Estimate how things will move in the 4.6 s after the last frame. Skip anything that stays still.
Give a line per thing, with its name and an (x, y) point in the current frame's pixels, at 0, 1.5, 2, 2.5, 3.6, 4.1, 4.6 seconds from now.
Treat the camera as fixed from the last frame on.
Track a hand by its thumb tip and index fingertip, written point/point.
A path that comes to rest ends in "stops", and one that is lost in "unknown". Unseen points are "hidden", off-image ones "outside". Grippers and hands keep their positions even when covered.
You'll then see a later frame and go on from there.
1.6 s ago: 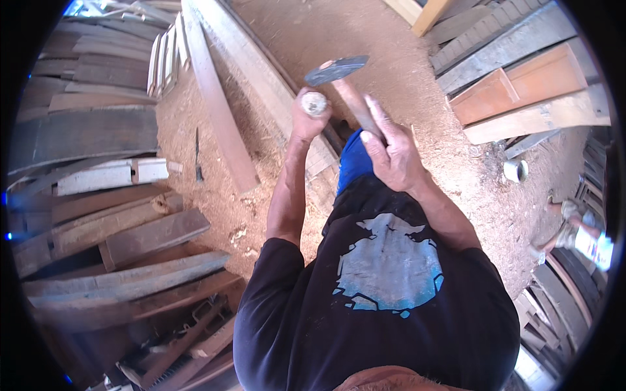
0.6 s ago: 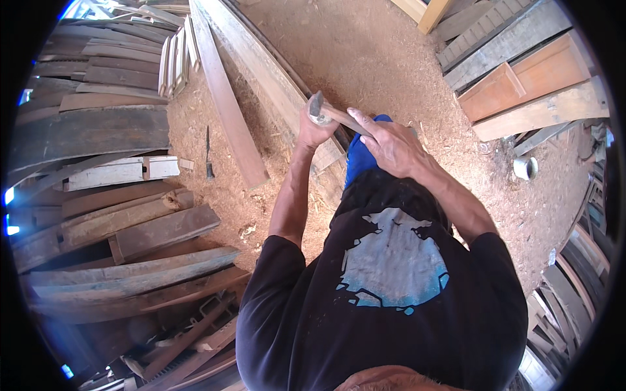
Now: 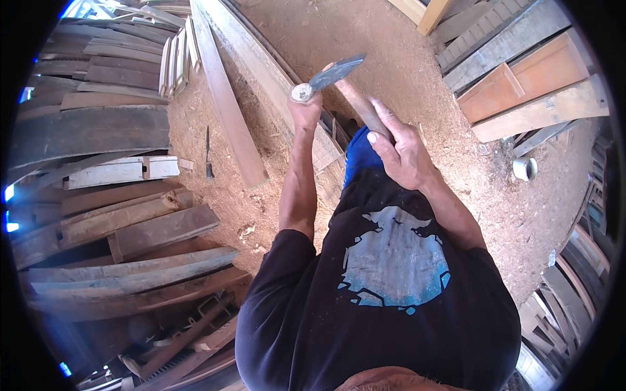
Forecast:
hammer with wooden handle: (353, 97) (345, 116) (358, 110) (470, 94) (350, 121) (422, 90) (359, 121)
chisel with round wooden handle: (302, 95) (323, 123) (326, 110) (316, 118) (326, 133) stops
left hand: (322, 90)/(314, 89) (341, 126)/(332, 118) (340, 107)/(331, 103) (335, 118)/(326, 116) (342, 128)/(333, 122) stops
right hand: (375, 133)/(374, 96) (375, 147)/(372, 108) (376, 153)/(376, 109) (457, 144)/(457, 85) (377, 141)/(382, 129) (385, 142)/(389, 131) (372, 149)/(382, 136)

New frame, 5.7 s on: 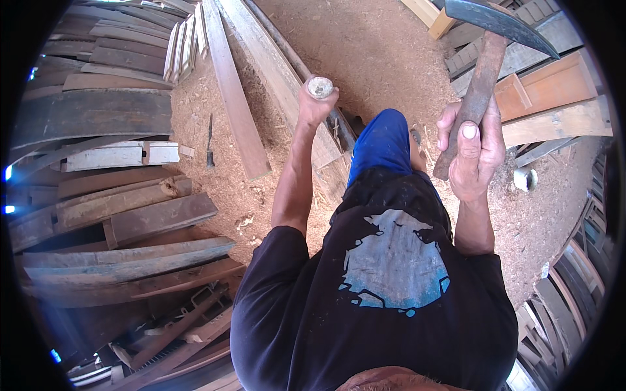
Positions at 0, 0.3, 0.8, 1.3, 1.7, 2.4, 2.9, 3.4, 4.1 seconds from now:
hammer with wooden handle: (484, 76) (481, 74) (386, 73) (373, 90) (422, 83) (422, 112) (360, 103) (394, 121) (389, 121)
chisel with round wooden handle: (320, 89) (320, 92) (328, 98) (311, 81) (316, 99) (318, 120) (318, 96) (316, 123) (320, 131)
left hand: (337, 88)/(328, 86) (336, 91)/(327, 89) (342, 104)/(334, 99) (324, 78)/(317, 75) (335, 98)/(327, 99) (337, 121)/(329, 114) (334, 93)/(327, 92) (333, 122)/(325, 120) (337, 129)/(327, 125)
right hand: (475, 123)/(466, 84) (471, 118)/(471, 71) (385, 115)/(391, 82) (390, 128)/(390, 99) (426, 128)/(427, 92) (379, 144)/(382, 105) (383, 149)/(380, 109) (392, 152)/(394, 109) (374, 163)/(374, 121)

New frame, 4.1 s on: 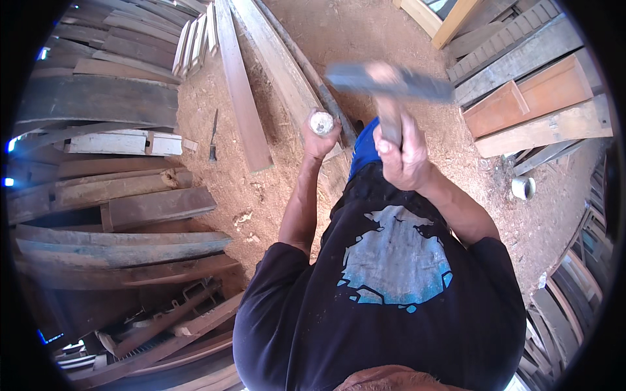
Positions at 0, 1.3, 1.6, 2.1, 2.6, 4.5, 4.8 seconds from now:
hammer with wooden handle: (387, 104) (340, 111) (341, 129) (369, 124) (343, 135) (352, 108) (394, 87)
chisel with round wooden handle: (322, 124) (318, 133) (320, 136) (320, 134) (318, 135) (320, 110) (311, 92)
left hand: (338, 123)/(329, 119) (337, 131)/(330, 120) (338, 133)/(330, 128) (340, 131)/(330, 126) (338, 134)/(330, 126) (338, 107)/(330, 101) (327, 88)/(321, 88)
right hand: (373, 142)/(373, 103) (372, 150)/(365, 115) (375, 154)/(369, 121) (375, 159)/(374, 121) (377, 157)/(370, 131) (377, 138)/(378, 121) (403, 127)/(397, 115)

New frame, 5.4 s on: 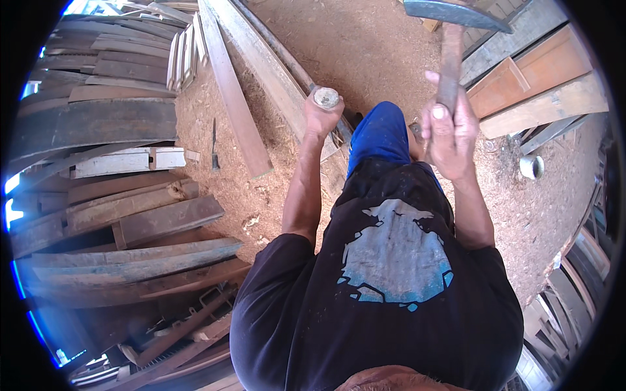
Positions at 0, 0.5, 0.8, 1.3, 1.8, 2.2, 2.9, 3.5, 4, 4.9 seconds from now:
hammer with wooden handle: (451, 59) (437, 87) (355, 93) (440, 51) (425, 77) (361, 91) (345, 129) (342, 126) (383, 97) (398, 82)
chisel with round wooden handle: (326, 100) (329, 110) (313, 106) (320, 105) (327, 121) (310, 112) (322, 129) (320, 134) (281, 134) (290, 136)
left hand: (342, 98)/(333, 96) (344, 110)/(335, 104) (329, 103)/(321, 101) (338, 104)/(329, 101) (344, 120)/(334, 115) (329, 108)/(319, 106) (340, 126)/(331, 121) (336, 128)/(326, 123) (290, 117)/(284, 116) (306, 127)/(298, 122)
right hand: (433, 105)/(423, 80) (398, 118)/(396, 101) (373, 132)/(380, 128) (426, 104)/(417, 89) (386, 124)/(390, 115) (374, 133)/(382, 127) (374, 150)/(382, 138) (363, 152)/(376, 144) (384, 134)/(385, 135) (399, 112)/(397, 94)

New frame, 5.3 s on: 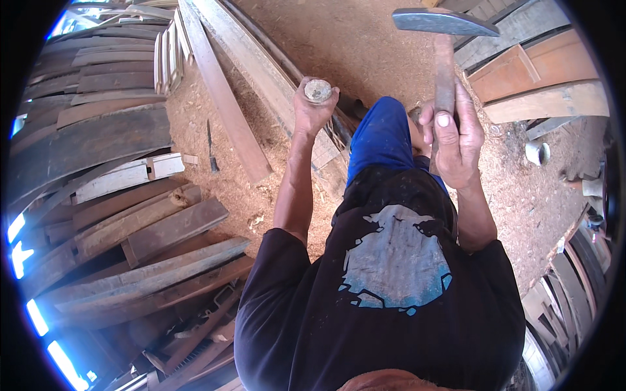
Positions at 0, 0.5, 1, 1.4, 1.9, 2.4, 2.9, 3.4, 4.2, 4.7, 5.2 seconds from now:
hammer with wooden handle: (445, 70) (357, 104) (380, 104) (417, 134) (316, 113) (331, 137) (327, 138) (329, 136) (326, 138) (324, 136) (321, 135)
chisel with round wooden handle: (317, 93) (326, 107) (299, 105) (303, 160) (309, 151) (322, 130) stops
hatchet with dark handle: hidden (595, 184) (595, 184) (595, 184) (595, 184) (595, 184) (595, 184) (595, 184) (595, 184) (595, 184) (399, 63)
left hand: (336, 90)/(323, 86) (344, 102)/(334, 95) (320, 99)/(310, 95) (327, 149)/(316, 129) (327, 138)/(307, 124) (335, 135)/(327, 127) (337, 133)/(321, 122) (337, 132)/(325, 122) (336, 135)/(326, 129) stops
right hand: (443, 111)/(441, 72) (380, 128)/(379, 96) (391, 137)/(393, 109) (417, 141)/(420, 118) (342, 133)/(330, 116) (393, 26)/(400, 20) outside (378, 8)/(382, 4) (367, 12)/outside outside (394, 61)/(395, 58)

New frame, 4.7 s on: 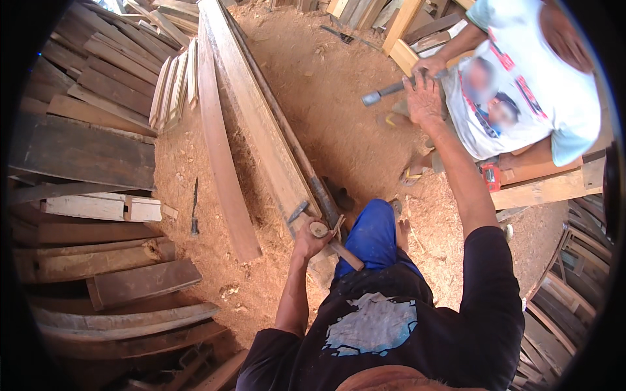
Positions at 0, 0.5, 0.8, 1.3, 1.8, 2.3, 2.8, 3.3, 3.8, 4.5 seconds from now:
hammer with wooden handle: (325, 236) (323, 234) (319, 235) (223, 214) (209, 176) stops
chisel with round wooden handle: (318, 232) (320, 228) (315, 229) (215, 217) (309, 212) (326, 213) (330, 239) (328, 228) (327, 218) (331, 227)
hatchet with dark handle: (396, 87) (390, 168) (373, 213) (382, 221) (393, 241) (423, 252) (359, 242) (363, 223) (423, 257) (380, 229)
left hand: (333, 233)/(323, 225) (334, 233)/(324, 224) (329, 233)/(319, 224) (230, 217)/(218, 209) (331, 213)/(319, 205) (345, 214)/(335, 208) (349, 232)/(346, 222) (349, 223)/(340, 208) (346, 212)/(336, 212) (345, 223)/(338, 217)
right hand: (414, 99)/(408, 79) (398, 173)/(398, 169) (375, 228)/(379, 220) (373, 229)/(379, 228) (373, 253)/(375, 246) (399, 260)/(400, 257) (364, 249)/(367, 240) (363, 255)/(364, 232) (400, 282)/(401, 265) (378, 260)/(381, 239)

